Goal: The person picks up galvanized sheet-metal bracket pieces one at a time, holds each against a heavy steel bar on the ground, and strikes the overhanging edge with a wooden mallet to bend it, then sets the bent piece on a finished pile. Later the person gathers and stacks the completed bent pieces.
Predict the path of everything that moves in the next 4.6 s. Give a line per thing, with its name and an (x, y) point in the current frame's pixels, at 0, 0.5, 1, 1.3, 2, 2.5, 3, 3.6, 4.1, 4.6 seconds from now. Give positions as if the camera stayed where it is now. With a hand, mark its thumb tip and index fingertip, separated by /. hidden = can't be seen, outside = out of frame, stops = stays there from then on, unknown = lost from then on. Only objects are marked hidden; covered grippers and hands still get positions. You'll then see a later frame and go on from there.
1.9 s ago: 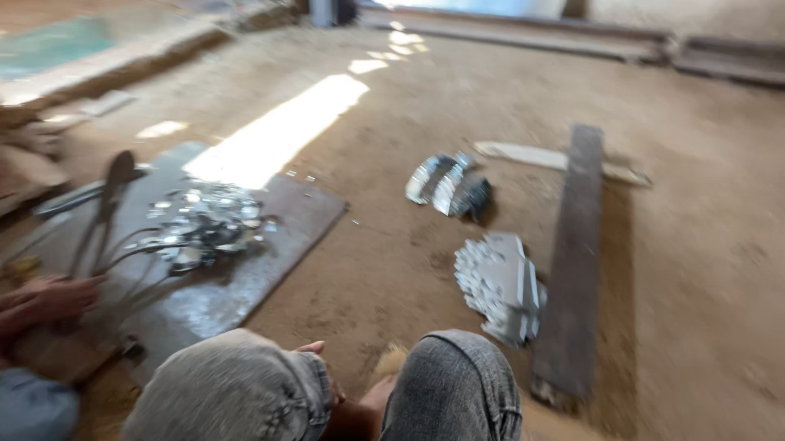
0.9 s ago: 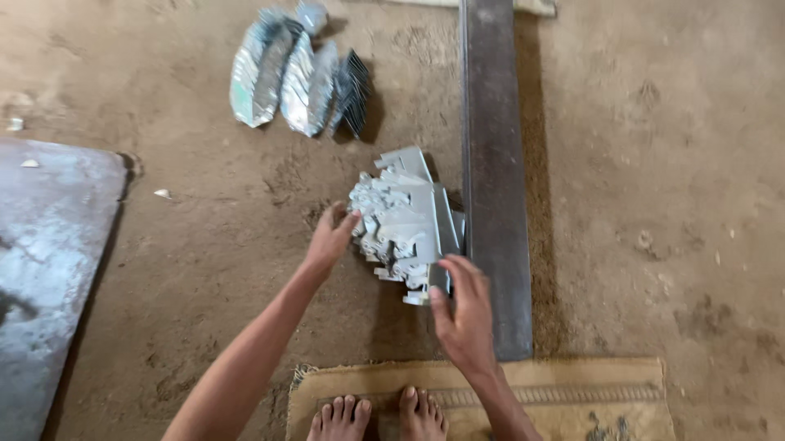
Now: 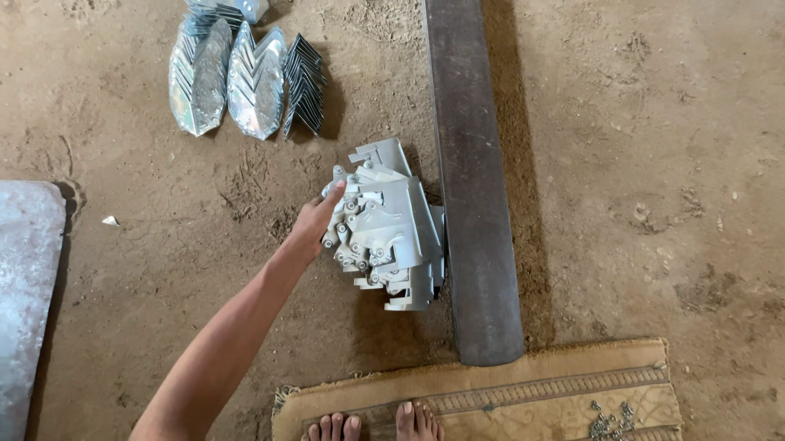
large stack of galvanized bracket pieces: (383, 225) (388, 227) (395, 224) (383, 232) (333, 264) (335, 265) (371, 274) (356, 247) (358, 297) (334, 313)
left hand: (344, 179)/(331, 200) (352, 192)/(349, 196) (371, 195)/(347, 185) (367, 212)/(337, 186) (312, 214)/(296, 189) (306, 224)/(306, 204) (342, 251)/(328, 222) (360, 278)/(342, 218) (326, 338)/(374, 291) (327, 348)/(313, 261)
right hand: (446, 384)/(473, 358) (406, 260)/(428, 237) (424, 252)/(439, 234) (406, 253)/(423, 230) (394, 285)/(396, 264) (398, 282)/(401, 265) (414, 273)/(412, 263) (355, 320)/(363, 285) (447, 261)/(433, 252) (379, 277)/(357, 266)

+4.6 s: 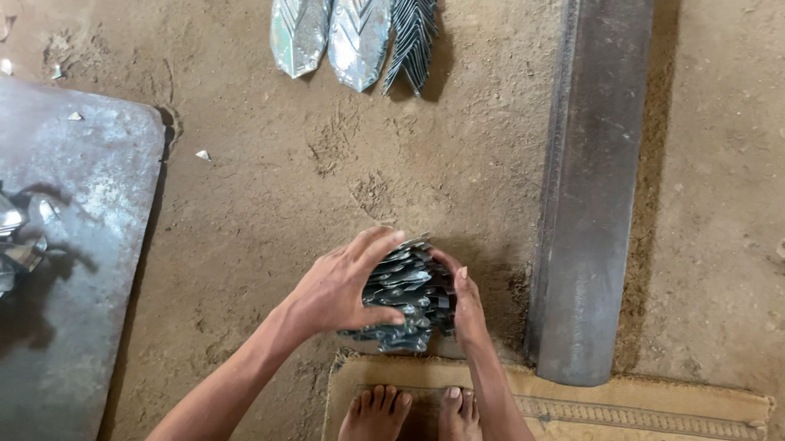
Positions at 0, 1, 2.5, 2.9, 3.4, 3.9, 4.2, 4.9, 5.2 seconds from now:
large stack of galvanized bracket pieces: (407, 289) (378, 310) (378, 260) (382, 263) (388, 282) (398, 279) (397, 279) (375, 242) (378, 239)
left hand: (404, 329)/(400, 234) (302, 309)/(310, 272) (351, 333)/(315, 244) (341, 300)/(333, 245) (348, 317)/(347, 271) (346, 320)/(354, 275) (350, 312)/(351, 269) (352, 313)/(323, 242) (347, 300)/(329, 246)
right hand: (466, 264)/(438, 244) (453, 266)/(441, 259) (451, 262)/(435, 256) (471, 200)/(456, 191) (414, 209)/(398, 220) (461, 319)/(468, 288) (466, 297)/(458, 285) (444, 252)/(428, 246) (459, 235)/(450, 229)

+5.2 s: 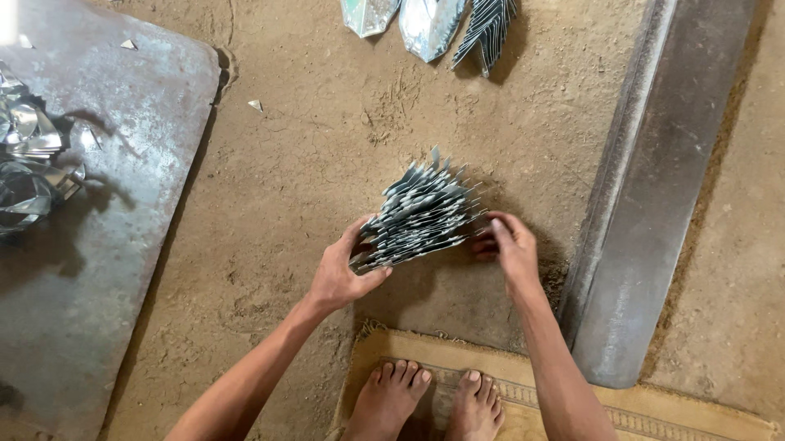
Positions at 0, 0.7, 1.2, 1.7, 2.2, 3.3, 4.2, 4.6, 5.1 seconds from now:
large stack of galvanized bracket pieces: (420, 216) (424, 226) (429, 235) (438, 236) (437, 244) (638, 326) (666, 300) (703, 318) (664, 312)
left hand: (387, 270)/(374, 215) (388, 272)/(363, 208) (401, 281)/(361, 203) (418, 293)/(368, 196) (418, 290)/(371, 195) (601, 355)/(631, 233) (615, 360)/(631, 225) (647, 361)/(652, 232) (614, 367)/(642, 237)
right hand: (498, 223)/(488, 216) (513, 181)/(457, 182) (524, 207)/(471, 192) (545, 224)/(491, 197) (533, 231)/(485, 201) outside/(729, 298) outside/(745, 294) outside/(774, 318) outside/(744, 311)

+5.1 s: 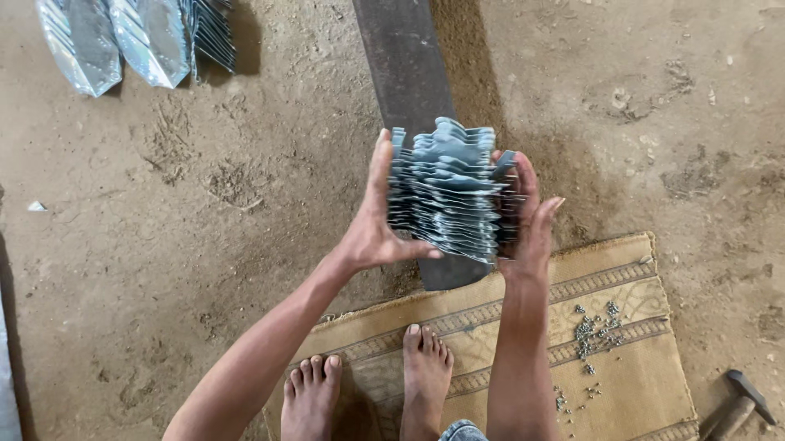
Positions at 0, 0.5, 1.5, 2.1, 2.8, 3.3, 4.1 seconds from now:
large stack of galvanized bracket pieces: (449, 191) (452, 192) (449, 176) (444, 163) (351, 215) (261, 181) (257, 180)
heavy steel rail bar: (408, 92) (408, 92) (408, 92) (408, 92) (408, 92) (408, 92) (369, 69)
left hand: (435, 260)/(381, 139) (436, 262)/(396, 146) (433, 257)/(399, 150) (431, 236)/(377, 125) (343, 267)/(249, 189) (266, 218)/(187, 170) (476, 253)/(475, 240)
right hand: (567, 198)/(520, 154) (537, 181)/(526, 153) (521, 161)/(504, 162) (498, 149)/(494, 127) (433, 188)/(419, 168) (344, 166)/(351, 137) (435, 280)/(451, 259)

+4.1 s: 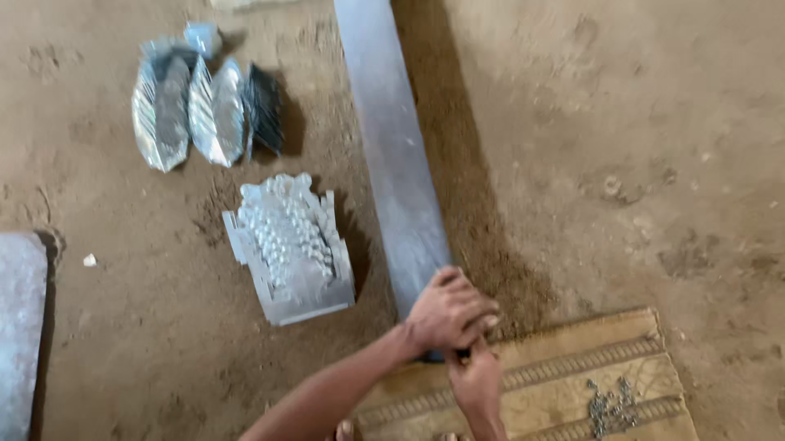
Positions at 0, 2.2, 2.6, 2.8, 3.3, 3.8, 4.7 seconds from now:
heavy steel rail bar: (395, 159) (403, 192) stops
left hand: (489, 325)/(488, 312) (412, 410)/(410, 389) outside outside (301, 308)/(289, 256) (296, 322)/(286, 305) (296, 349)/(290, 341)
right hand: (448, 350)/(463, 330) outside/(534, 430) outside/(442, 426) (433, 436)/(447, 416) (516, 352)/(532, 327) (332, 258)/(314, 246) (324, 273)/(300, 264)

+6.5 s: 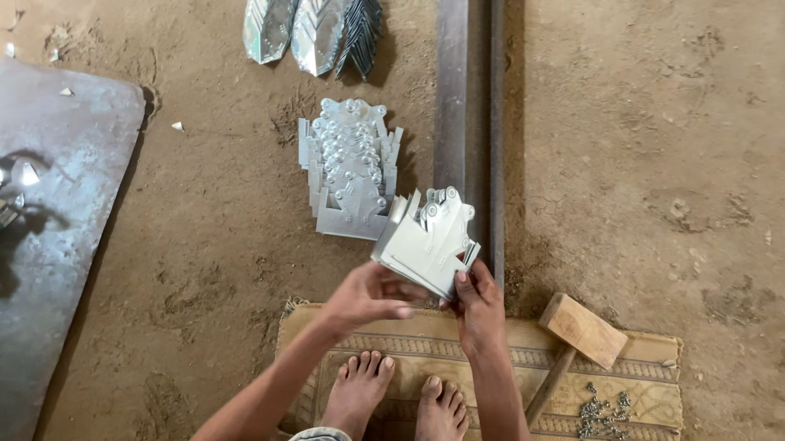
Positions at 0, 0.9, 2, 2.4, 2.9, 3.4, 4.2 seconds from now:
small batch of galvanized bracket pieces: (427, 243) (375, 193) (424, 200) (422, 201) (424, 198) (455, 237) (425, 216)
wooden mallet: (581, 334) (579, 335) (538, 235) outside outside (548, 277) (530, 217)
left hand: (406, 304)/(408, 265) (392, 213)/(387, 208) (424, 220)/(430, 217) (423, 222)/(431, 219) (424, 221)/(424, 217) (430, 224)/(436, 199) (437, 198)/(456, 181)
right hand: (458, 273)/(455, 259) (527, 366)/(549, 353) (507, 356)/(494, 361) (590, 402)/(578, 396) (579, 391)/(569, 381) (507, 397)/(500, 407) (503, 344)/(512, 342)

